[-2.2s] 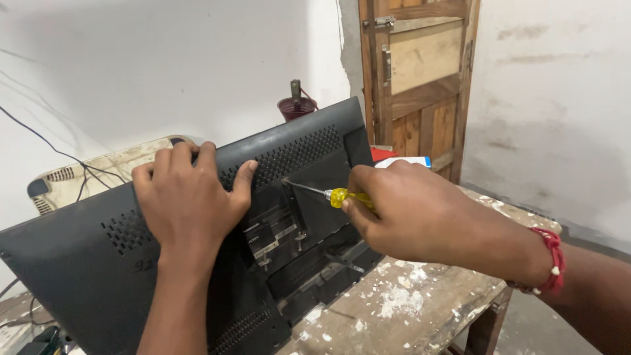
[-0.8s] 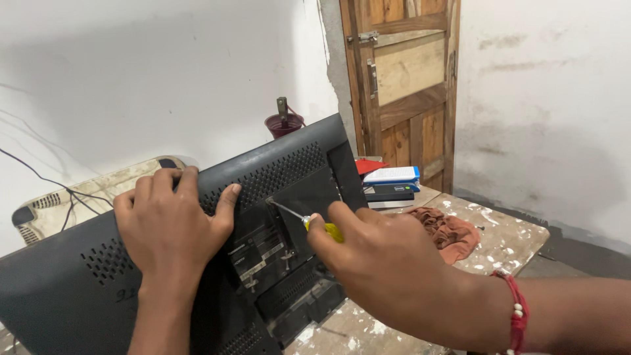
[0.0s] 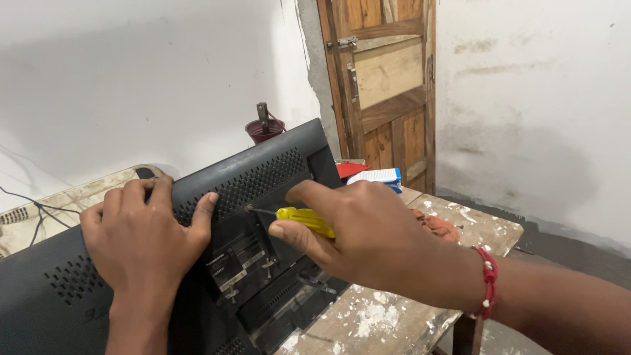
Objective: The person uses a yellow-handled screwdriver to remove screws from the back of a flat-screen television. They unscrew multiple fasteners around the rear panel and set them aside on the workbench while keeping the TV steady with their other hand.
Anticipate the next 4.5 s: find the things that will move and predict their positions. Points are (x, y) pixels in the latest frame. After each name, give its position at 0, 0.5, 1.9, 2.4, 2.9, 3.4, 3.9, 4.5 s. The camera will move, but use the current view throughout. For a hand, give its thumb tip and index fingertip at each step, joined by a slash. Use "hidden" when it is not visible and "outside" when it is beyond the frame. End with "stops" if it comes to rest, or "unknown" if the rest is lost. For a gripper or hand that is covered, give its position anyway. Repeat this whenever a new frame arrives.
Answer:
right hand: (283, 230)/(295, 208) (287, 224)/(285, 200) (291, 239)/(308, 219) (298, 243)/(309, 222) (300, 251)/(309, 232) (308, 252)/(318, 236) (312, 250)/(309, 231) (303, 250)/(301, 219)

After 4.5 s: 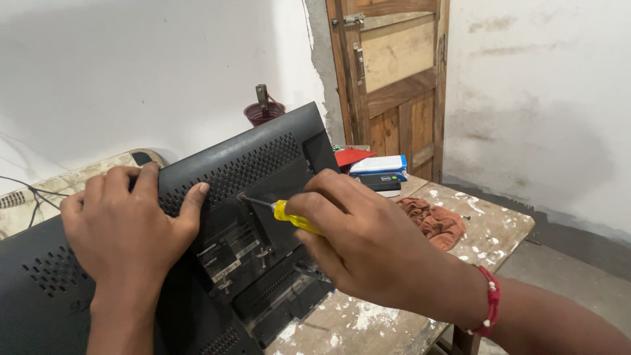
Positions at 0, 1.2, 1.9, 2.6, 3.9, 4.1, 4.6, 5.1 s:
yellow-handled screwdriver: (285, 211) (287, 201) (280, 198) (285, 194) (296, 201) (296, 202) (303, 206) (302, 206)
right hand: (297, 244)/(295, 210) (275, 216)/(291, 175) (286, 216)/(293, 166) (292, 212)/(307, 159) (325, 202)/(325, 188) (317, 206)/(320, 190) (313, 215)/(323, 179) (311, 221)/(321, 179)

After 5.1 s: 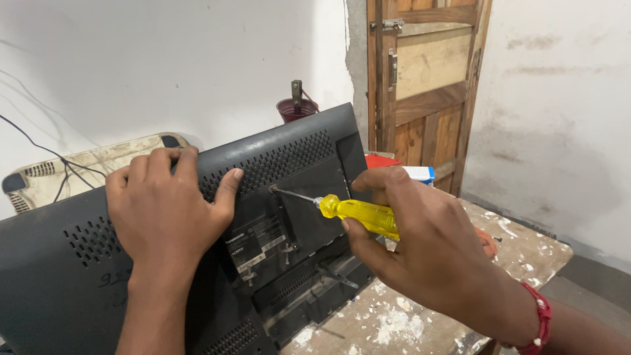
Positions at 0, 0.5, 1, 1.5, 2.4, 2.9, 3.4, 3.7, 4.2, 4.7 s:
right hand: (348, 225)/(364, 183) (347, 220)/(364, 192) (349, 233)/(369, 207) (353, 226)/(370, 205) (355, 219)/(373, 186) (354, 224)/(375, 184) (359, 226)/(375, 193) (357, 229)/(372, 197) (354, 245)/(368, 208) (350, 238)/(367, 208)

